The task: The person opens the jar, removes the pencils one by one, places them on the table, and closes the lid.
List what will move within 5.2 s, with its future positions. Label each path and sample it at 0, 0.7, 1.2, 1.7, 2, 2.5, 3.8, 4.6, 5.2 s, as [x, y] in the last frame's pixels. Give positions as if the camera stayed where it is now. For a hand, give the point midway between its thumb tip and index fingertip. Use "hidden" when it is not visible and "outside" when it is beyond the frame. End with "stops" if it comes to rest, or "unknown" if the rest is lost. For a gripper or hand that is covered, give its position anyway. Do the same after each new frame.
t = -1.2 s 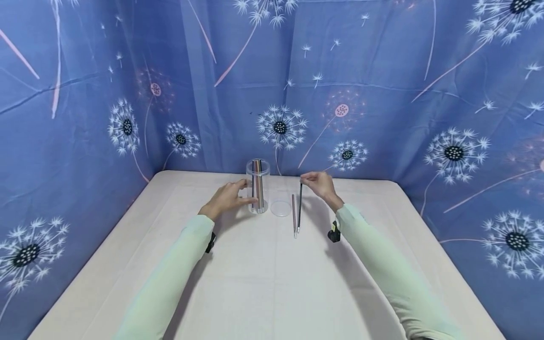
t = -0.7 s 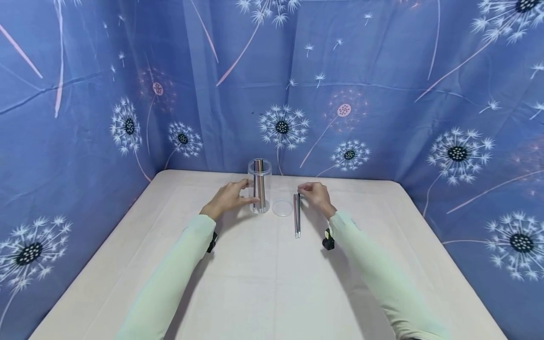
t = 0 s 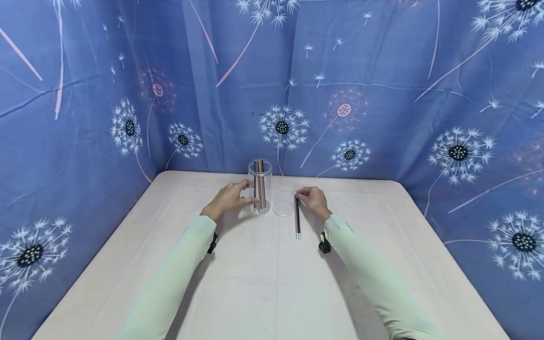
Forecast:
right hand: [300, 194] [299, 194] [301, 188] [294, 177] [290, 172] [285, 165] [265, 158] [258, 164] [258, 164]

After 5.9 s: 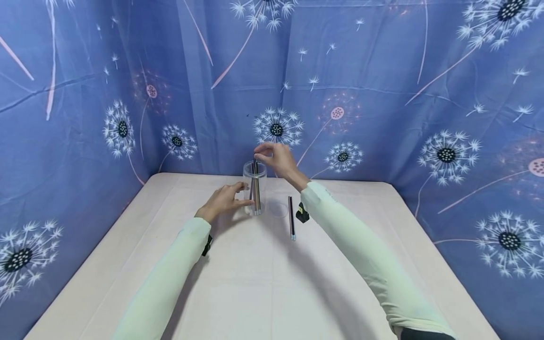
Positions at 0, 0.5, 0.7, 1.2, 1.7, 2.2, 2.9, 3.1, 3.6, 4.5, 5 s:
blue pencil: [253, 181] [255, 170] [257, 165] [263, 151] [270, 142] [286, 147] [304, 174] [304, 182] [304, 200] [299, 214] [296, 217]
right hand: [257, 154] [262, 142] [265, 136] [272, 121] [283, 109] [298, 113] [310, 144] [311, 152] [310, 169] [303, 186] [298, 194]

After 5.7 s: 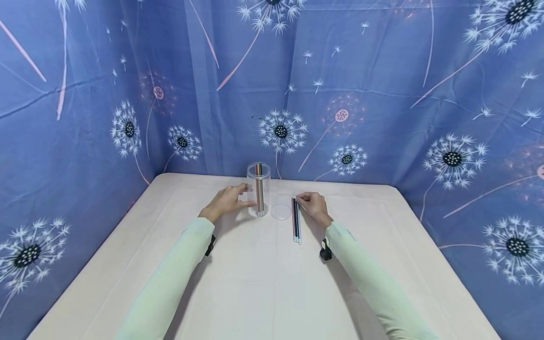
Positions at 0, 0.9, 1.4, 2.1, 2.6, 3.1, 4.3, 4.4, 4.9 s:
right hand: [300, 198] [299, 199] [300, 187] [293, 167] [282, 162] [270, 162] [258, 168] stops

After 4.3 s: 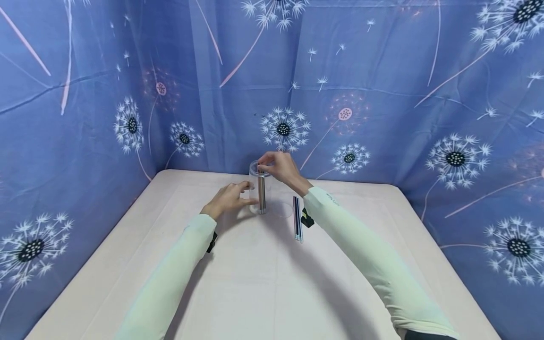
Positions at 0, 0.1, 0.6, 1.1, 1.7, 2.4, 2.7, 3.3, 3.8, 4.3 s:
red pencil: [263, 188] [263, 188] [263, 185] [264, 174] [269, 152] [278, 132] [288, 130] [309, 155] [314, 177] [311, 198]
right hand: [261, 166] [262, 166] [263, 163] [270, 147] [276, 123] [290, 98] [302, 96] [317, 123] [320, 148] [317, 171]

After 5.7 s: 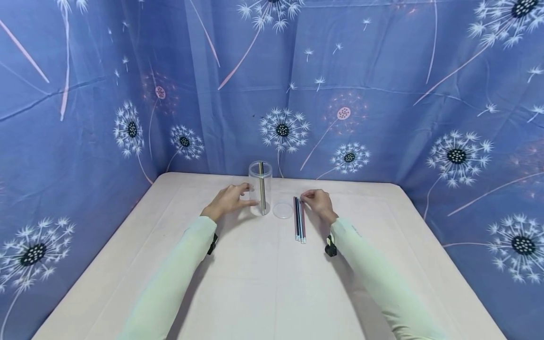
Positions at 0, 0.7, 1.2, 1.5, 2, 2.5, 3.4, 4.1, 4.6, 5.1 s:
dark green pencil: [262, 188] [262, 188] [262, 188] [262, 188] [262, 188] [262, 188] [262, 189] [262, 189] [263, 181] [265, 168]
right hand: [304, 197] [303, 198] [306, 190] [305, 182] [293, 169] [277, 159] [262, 166] [262, 165] [265, 154] [270, 141]

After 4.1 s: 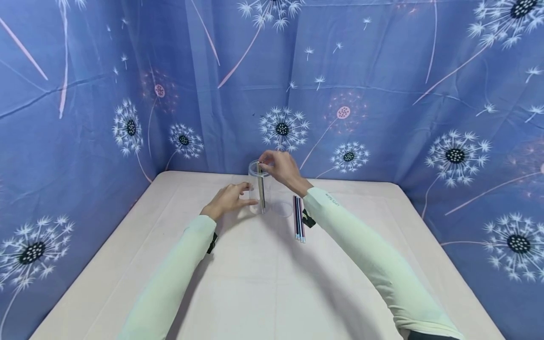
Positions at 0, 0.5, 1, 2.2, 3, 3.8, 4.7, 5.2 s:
dark green pencil: [262, 188] [263, 180] [265, 167] [279, 138] [301, 155] [312, 194] [308, 215] [305, 219]
right hand: [262, 164] [265, 153] [270, 140] [292, 106] [312, 123] [318, 165] [313, 189] [307, 195]

